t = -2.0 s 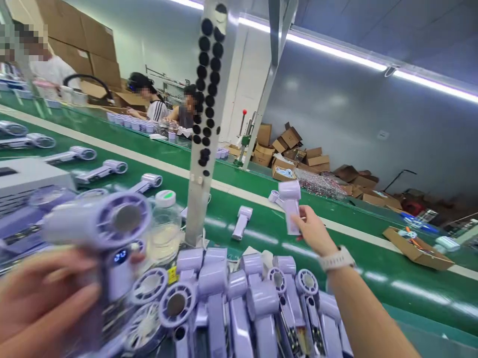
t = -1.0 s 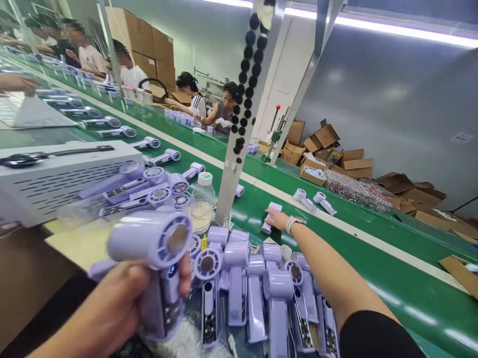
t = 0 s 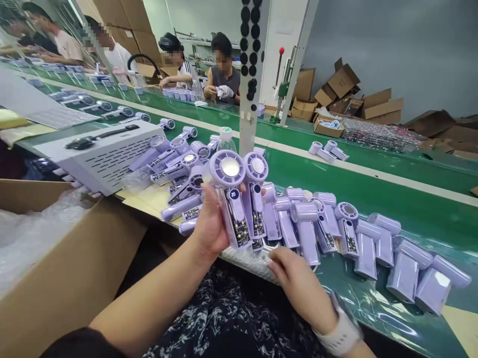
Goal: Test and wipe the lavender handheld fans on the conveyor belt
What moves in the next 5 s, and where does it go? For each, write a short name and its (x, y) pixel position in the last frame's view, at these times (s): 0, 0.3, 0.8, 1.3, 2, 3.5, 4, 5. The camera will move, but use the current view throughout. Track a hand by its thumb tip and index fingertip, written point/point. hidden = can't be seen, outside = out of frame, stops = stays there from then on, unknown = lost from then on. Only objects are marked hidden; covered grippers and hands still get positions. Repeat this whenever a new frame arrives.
lavender handheld fan: (232, 194) (273, 198) (296, 203) (269, 197) (263, 211) (264, 213) (273, 219) (290, 212)
lavender handheld fan: (255, 191) (301, 196) (328, 197) (320, 212) (292, 215) (306, 221) (308, 230) (329, 221)
white charging cable: (269, 259) (296, 250) (323, 251) (298, 268) hidden hidden hidden hidden
left hand: (207, 177)/(245, 193) (257, 178)/(282, 204) (281, 190)/(307, 206) (272, 206)/(279, 206) (270, 233)/(270, 222) (280, 224)/(269, 214) (271, 215)/(269, 207) (290, 214)/(284, 198)
right hand: (269, 259)/(269, 267) (294, 243)/(290, 260) (315, 246)/(308, 263) (305, 229)/(302, 221) (286, 233)/(283, 217) (315, 225)/(294, 233) (320, 223)/(302, 220) (332, 211)/(322, 203)

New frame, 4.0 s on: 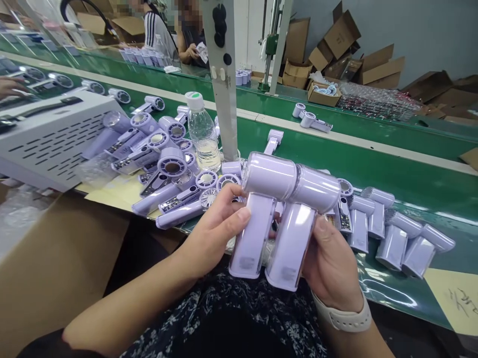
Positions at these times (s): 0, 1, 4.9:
lavender handheld fan: (258, 211) (279, 200) hidden
lavender handheld fan: (300, 222) (323, 208) hidden
lavender handheld fan: (273, 141) (273, 141) (278, 131)
left hand: (254, 208)/(254, 196) (278, 206)/(272, 183) unknown
right hand: (315, 211)/(294, 209) (328, 195)/(317, 185) (266, 142)/(270, 140)

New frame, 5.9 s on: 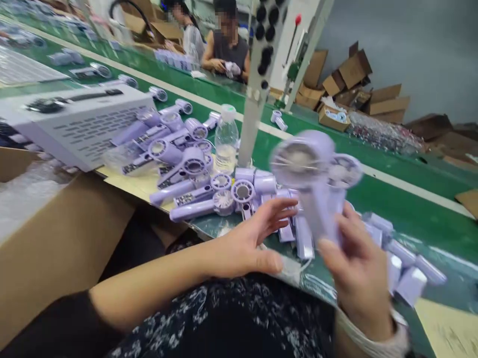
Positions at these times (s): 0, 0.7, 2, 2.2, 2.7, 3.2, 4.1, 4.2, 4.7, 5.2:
lavender handheld fan: (340, 184) (303, 196) (297, 196) (297, 195) (298, 195) (333, 221) (326, 229) (327, 229) (326, 231) (327, 234)
lavender handheld fan: (310, 184) (278, 203) (273, 198) (272, 197) (274, 204) (281, 202) (290, 216) (290, 216) (288, 219) (287, 220)
white charging cable: hidden (279, 257) (285, 248) (284, 248) (288, 246) (282, 262) stops
left hand: (285, 270)/(294, 211) (265, 193)/(282, 209) (260, 180)/(279, 209) (260, 176)/(276, 206) (258, 195)/(282, 204) (277, 201)/(285, 211) (300, 243)/(293, 223) (300, 243)/(294, 224) (295, 238)/(288, 233) (295, 235)/(290, 225)
right hand: (318, 241)/(319, 215) (286, 260)/(279, 263) (294, 244)/(289, 264) (294, 243)/(288, 262) (295, 241)/(286, 255) (311, 239)/(313, 225) (320, 245)/(307, 243) (320, 245)/(308, 241) (323, 242)/(308, 243) (324, 242)/(310, 242)

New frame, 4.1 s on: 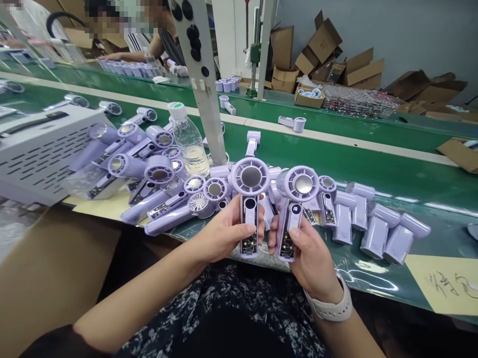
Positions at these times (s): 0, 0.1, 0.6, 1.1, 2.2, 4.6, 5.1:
lavender handheld fan: (295, 207) (296, 207) (297, 209) (298, 211) (300, 230) outside hidden
lavender handheld fan: (250, 202) (250, 201) (250, 205) (250, 207) (256, 217) (455, 235) hidden
lavender handheld fan: (252, 142) (252, 142) (252, 142) (252, 142) (252, 142) (252, 142) (274, 119)
left hand: (262, 227)/(260, 208) (262, 227)/(261, 209) (259, 223)/(257, 219) (260, 220)/(260, 211) (256, 214)/(268, 216) unknown
right hand: (289, 224)/(279, 224) (289, 224)/(280, 222) (294, 221)/(282, 224) (295, 220)/(283, 223) (312, 215)/(291, 220) (451, 236)/outside (281, 155)/(285, 155)

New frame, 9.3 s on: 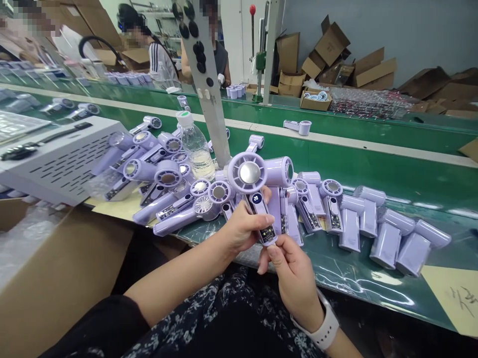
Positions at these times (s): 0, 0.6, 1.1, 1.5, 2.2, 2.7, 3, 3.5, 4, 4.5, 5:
lavender handheld fan: (277, 186) (266, 186) (263, 184) (304, 211) (302, 218) (299, 228) (301, 222) (297, 225) (305, 221) (306, 222) (306, 235)
lavender handheld fan: (254, 195) (244, 194) (239, 193) (242, 192) (249, 211) (250, 217) (251, 210) (248, 210) (250, 211) (255, 213) (265, 223)
white charging cable: (273, 245) (268, 244) (281, 252) (281, 252) hidden hidden hidden hidden hidden hidden hidden
left hand: (278, 222)/(264, 204) (212, 186)/(256, 197) (239, 197)/(254, 199) (238, 189)/(260, 188) (246, 224)/(265, 211) (261, 234)/(265, 221) (261, 224)/(259, 214) (257, 227)/(258, 225) (250, 198)/(256, 209) (253, 210)/(254, 207) (260, 221)/(259, 216)
right hand: (269, 242)/(265, 257) (261, 242)/(259, 254) (282, 224)/(277, 207) (296, 224)/(292, 216) (291, 236)/(288, 222) (294, 234)/(283, 229) (296, 230)/(285, 225) (290, 237)/(284, 222) (294, 241)/(291, 223) (298, 242)/(289, 226) (326, 224)/(294, 221)

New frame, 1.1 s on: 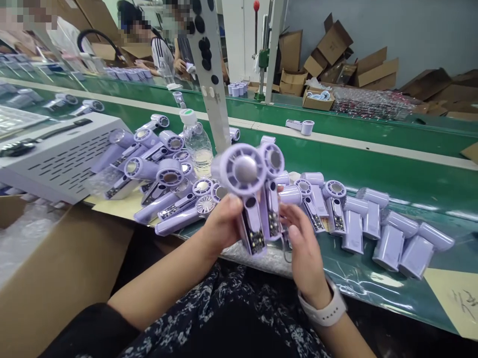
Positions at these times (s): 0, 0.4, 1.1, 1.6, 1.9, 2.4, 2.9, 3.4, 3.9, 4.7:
lavender handheld fan: (271, 185) (309, 213) (308, 219) (304, 229) (307, 224) (303, 226) (311, 222) (312, 223) (312, 237) (320, 236)
lavender handheld fan: (246, 194) (248, 193) (255, 212) (255, 218) (256, 211) (254, 211) (255, 212) (260, 214) (270, 224) (268, 220)
left hand: (247, 199)/(260, 200) (245, 190)/(265, 189) (253, 226)/(271, 212) (267, 236)/(270, 222) (267, 225)/(264, 215) (264, 229)/(263, 226) (256, 199)/(261, 209) (258, 211)/(259, 207) (266, 222)/(264, 216) (267, 223)/(276, 214)
right hand: (286, 225)/(281, 207) (302, 226)/(297, 217) (297, 238)/(293, 223) (299, 236)/(288, 230) (302, 232)/(290, 226) (296, 238)/(289, 223) (300, 243)/(296, 224) (304, 244)/(294, 227) (333, 226)/(299, 222) (332, 229)/(315, 229)

